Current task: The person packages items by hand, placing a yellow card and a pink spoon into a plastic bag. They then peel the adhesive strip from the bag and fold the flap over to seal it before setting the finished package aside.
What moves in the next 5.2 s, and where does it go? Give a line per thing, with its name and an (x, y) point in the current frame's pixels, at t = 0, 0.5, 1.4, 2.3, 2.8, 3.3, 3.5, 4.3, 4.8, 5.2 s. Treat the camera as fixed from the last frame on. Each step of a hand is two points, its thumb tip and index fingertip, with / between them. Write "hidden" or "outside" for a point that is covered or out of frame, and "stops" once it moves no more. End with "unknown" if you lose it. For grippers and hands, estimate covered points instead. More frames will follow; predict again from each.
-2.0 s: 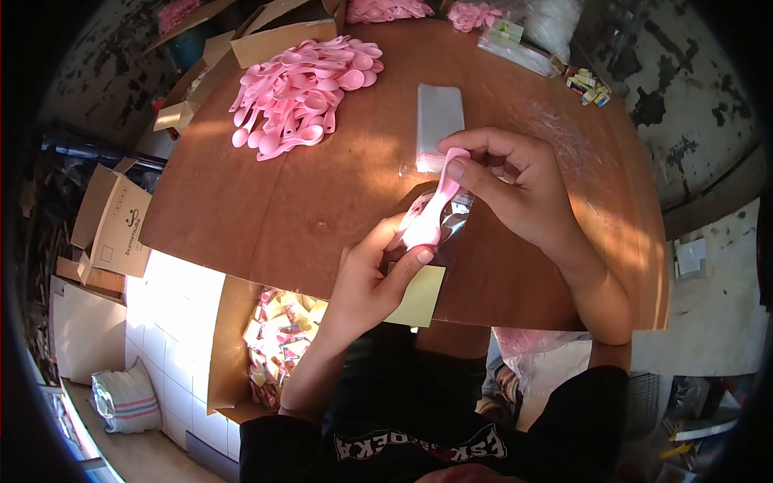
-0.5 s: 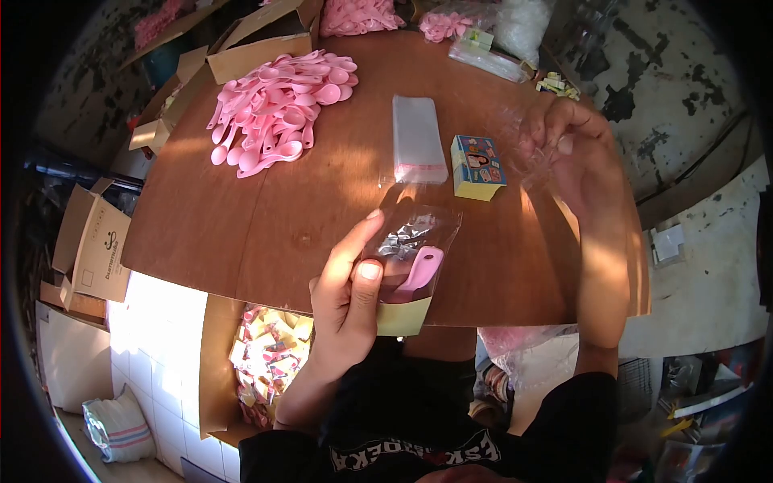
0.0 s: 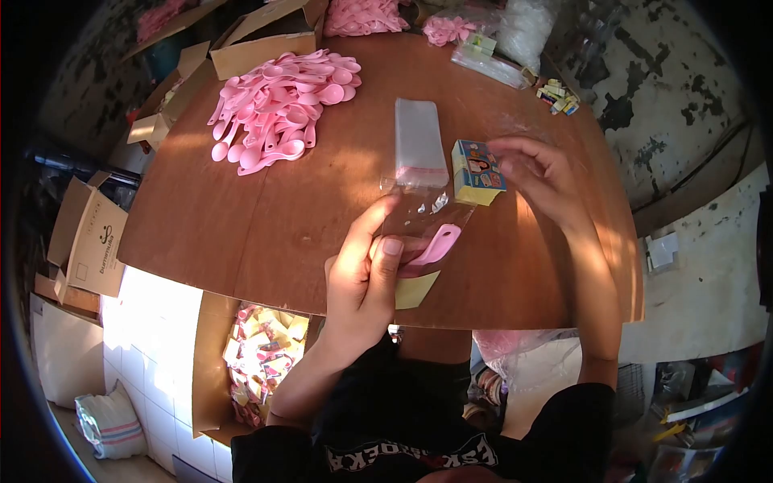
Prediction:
pink plastic spoon: (432, 250) (427, 213) (420, 230) (407, 237) (396, 286) hidden hidden hidden hidden hidden
yellow card: (414, 291) (413, 282) (411, 268) (398, 276) (385, 325) hidden hidden hidden hidden hidden
clear plastic bag: (422, 244) (422, 213) (413, 244) (401, 260) (386, 309) hidden hidden hidden hidden hidden
clear plastic bag: hidden hidden hidden hidden hidden (422, 139) (422, 143) (409, 272) (397, 265) (394, 280)
yellow card: (481, 164) (481, 164) (481, 164) (481, 164) (481, 164) (481, 164) (481, 164) (484, 168) (473, 205) (419, 240)
left hand: (393, 241)/(392, 196) (428, 241)/(383, 161) (383, 219)/(387, 208) (367, 229)/(377, 221) (373, 318)/(377, 263) (312, 378)/(304, 353) (369, 392)/(377, 363) (395, 270)/(396, 253) (390, 251)/(392, 240) (397, 260)/(398, 250)
right hand: (506, 162)/(499, 141) (455, 197)/(452, 188) (437, 214)/(425, 205) (437, 236)/(424, 235) (429, 267)/(421, 252) (421, 190)/(423, 176) (426, 184)/(426, 178) (497, 192)/(495, 178) (519, 195)/(520, 188) (460, 218)/(462, 208)

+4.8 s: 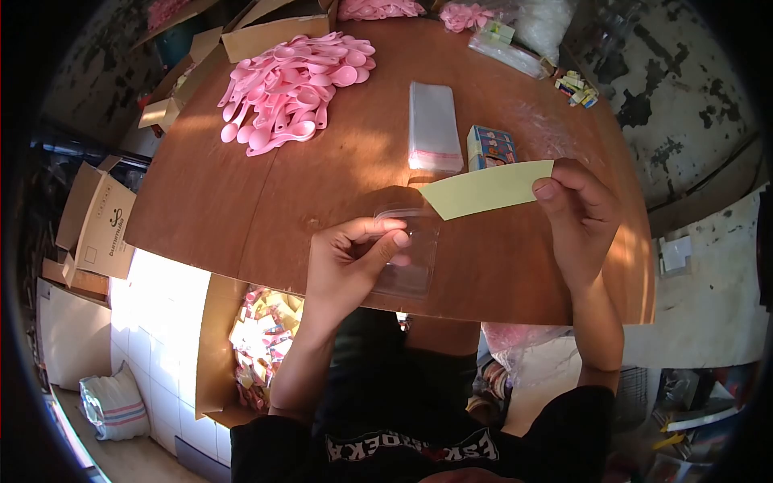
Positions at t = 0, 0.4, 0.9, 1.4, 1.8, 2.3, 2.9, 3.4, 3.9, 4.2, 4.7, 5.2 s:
clear plastic bag: (406, 251) (402, 266) (415, 247) (410, 253) (371, 238) (363, 229) (368, 234) (376, 242) (397, 251) (407, 258) (415, 255) (427, 190)
yellow card: (488, 190) (434, 221) (413, 257) (414, 264) (378, 265) (377, 263) (377, 266) (376, 264) (396, 273) (405, 286) (415, 290) (418, 297)
pink plastic spoon: hidden hidden hidden hidden hidden (343, 81) (362, 126) (435, 105) (416, 182) (419, 201) (423, 234) (438, 198)
left hand: (399, 235)/(402, 224) (406, 246)/(408, 236) (421, 229)/(423, 213) (437, 247)/(431, 194) (385, 248)/(374, 211) (380, 245)/(369, 215) (381, 249)/(372, 218) (384, 247)/(375, 210) (405, 255)/(394, 211) (421, 254)/(405, 206) (428, 261)/(403, 195) (429, 245)/(381, 161)
right hand: (537, 183)/(537, 175) (473, 204)/(476, 193) (444, 232)/(437, 215) (444, 244)/(433, 229) (380, 113)/(375, 97) (350, 95)/(346, 78) (362, 141)/(368, 125) (429, 106)/(448, 50) (420, 172)/(427, 120) (427, 189)/(432, 142) (436, 213)/(424, 198) (460, 187)/(448, 173)

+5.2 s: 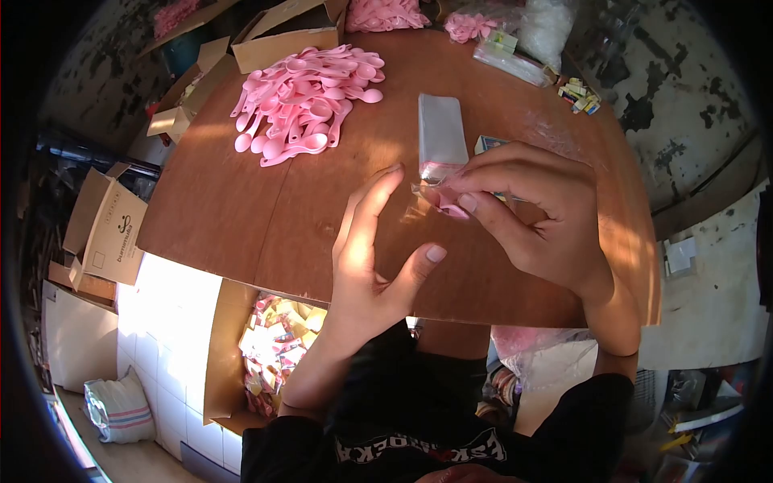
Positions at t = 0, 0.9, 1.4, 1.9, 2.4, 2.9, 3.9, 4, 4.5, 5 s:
clear plastic bag: (442, 198) (456, 290) (443, 248) (446, 243) (434, 241) (418, 245) (415, 246) (414, 247) (411, 245) (398, 309)
yellow card: (433, 300) (442, 314) (442, 289) (442, 265) (431, 265) (416, 261) (411, 260) (412, 261) (408, 262) (395, 327)
pink plastic spoon: (452, 205) (458, 298) (446, 252) (453, 237) (450, 229) (434, 223) (431, 223) (431, 223) (430, 225) (412, 285)
clear adhesive backing strip: hidden (465, 240) (568, 154) hidden hidden hidden hidden hidden hidden hidden
left hand: (443, 250)/(397, 172) (451, 275)/(465, 241) (417, 244)/(411, 220) (446, 214)/(441, 204) (411, 210)/(412, 200) (391, 218)/(397, 205) (385, 215)/(391, 201) (387, 215)/(390, 200) (385, 212)/(386, 194) (396, 310)/(394, 255)
right hand: (472, 195)/(461, 183) (493, 236)/(491, 230) (571, 153)/(573, 149) (460, 245)/(448, 223) (464, 215)/(451, 205) (462, 228)/(449, 221) (462, 227)/(444, 222) (465, 231)/(447, 223) (442, 242)/(445, 226) (446, 262)/(445, 238)

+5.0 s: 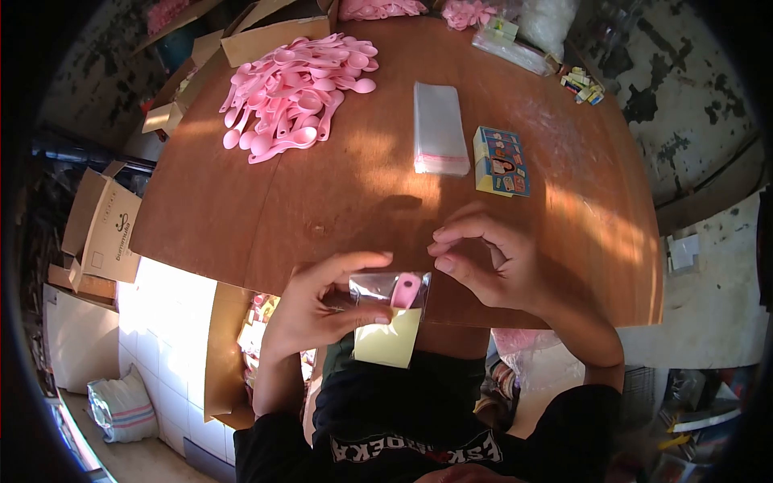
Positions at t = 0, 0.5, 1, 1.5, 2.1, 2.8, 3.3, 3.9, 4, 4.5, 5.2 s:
clear plastic bag: hidden (440, 124) (439, 123) (437, 120) (432, 119) (430, 117) (430, 129) (425, 137) (421, 139) (413, 146) (420, 149)
yellow card: (504, 161) (504, 161) (504, 161) (504, 161) (504, 161) (501, 159) (499, 158) (458, 108) (459, 123) (433, 128) (419, 154)
left hand: (387, 318)/(384, 260) (326, 374)/(322, 350) (425, 138)/(429, 127) (420, 151)/(428, 130) (416, 151)/(426, 133) (426, 144)/(429, 131) (418, 129)/(420, 124) (421, 137)/(426, 120) (420, 135)/(425, 117) (430, 144)/(436, 117) (432, 150)/(437, 115)
right hand: (440, 268)/(439, 243) (447, 152)/(450, 143) (446, 147)/(443, 147) (442, 147)/(447, 147) (439, 147)/(440, 147) (437, 129)/(439, 122) (516, 195)/(513, 174) (499, 104)/(499, 94) (491, 112)/(492, 104) (471, 108)/(470, 96) (439, 170)/(429, 147)

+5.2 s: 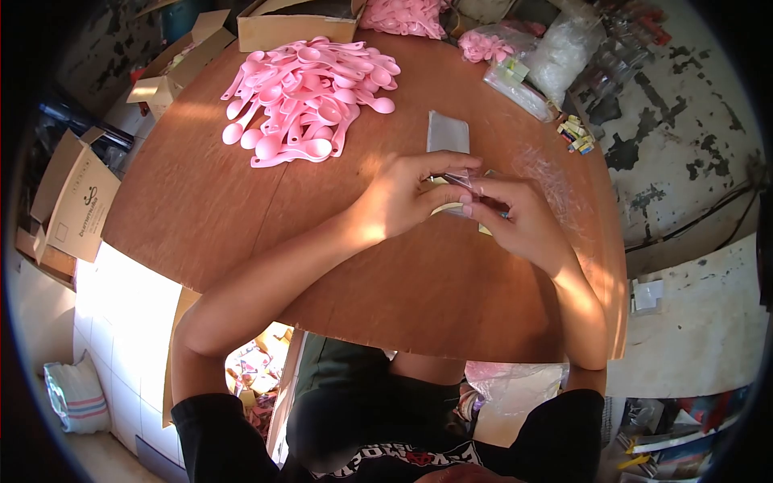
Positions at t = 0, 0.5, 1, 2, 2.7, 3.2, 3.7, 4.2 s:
clear plastic bag: (452, 193) (422, 205) (422, 203) (425, 223) (436, 229) (429, 234) (418, 247) (424, 236)
yellow card: (448, 197) (425, 200) (424, 203) (416, 233) (421, 248) (412, 254) (402, 263) (407, 253)
pink plastic spoon: (373, 103) (373, 102) (415, 105) (452, 159) (446, 175) (435, 197) (434, 216) (437, 195)
clear adhesive backing strip: hidden hidden hidden hidden hidden hidden (454, 189) (557, 160)
left hand: (465, 197)/(474, 162) (451, 186)/(449, 161) (450, 195)/(447, 168) (455, 191)/(453, 165) (450, 159)/(465, 174) (454, 164)/(467, 181) (451, 202)/(462, 200) (457, 182)/(469, 165)
right hand: (466, 216)/(458, 191) (387, 103)/(383, 87) (431, 117)/(429, 106) (478, 137)/(478, 123) (472, 148)/(478, 138) (464, 171)/(464, 163) (468, 184)/(469, 177) (574, 148)/(566, 143)

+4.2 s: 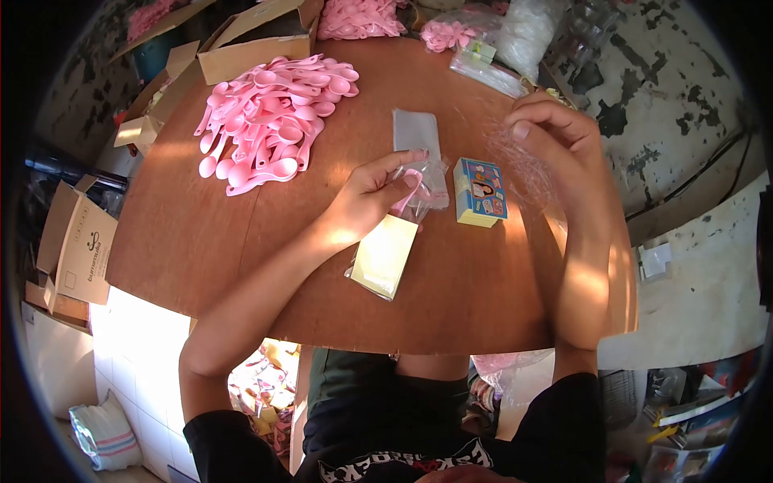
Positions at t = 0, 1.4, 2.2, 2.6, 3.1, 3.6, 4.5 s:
clear plastic bag: (391, 237) (409, 243) (437, 181) (456, 198) (457, 258) (452, 265) (441, 262)
yellow card: (384, 255) (401, 264) (425, 199) (447, 238) (450, 286) (449, 287) (438, 276)
pink plastic spoon: (407, 193) (420, 203) (452, 171) (455, 189) (464, 243) (460, 246) (450, 238)
clear adhesive backing strip: (507, 135) (539, 161) hidden hidden hidden hidden hidden
left hand: (414, 177)/(428, 158) (428, 189)/(435, 164) (436, 224)/(414, 124) (442, 223)/(446, 197) (458, 251)/(462, 237) (441, 226)/(444, 231) (422, 225)/(431, 224)
right hand: (523, 118)/(515, 114) (548, 154)/(552, 150) (494, 124)/(491, 116) (477, 139)/(460, 139) (480, 235)/(472, 231) (474, 240)/(465, 231) (473, 244)/(465, 239)

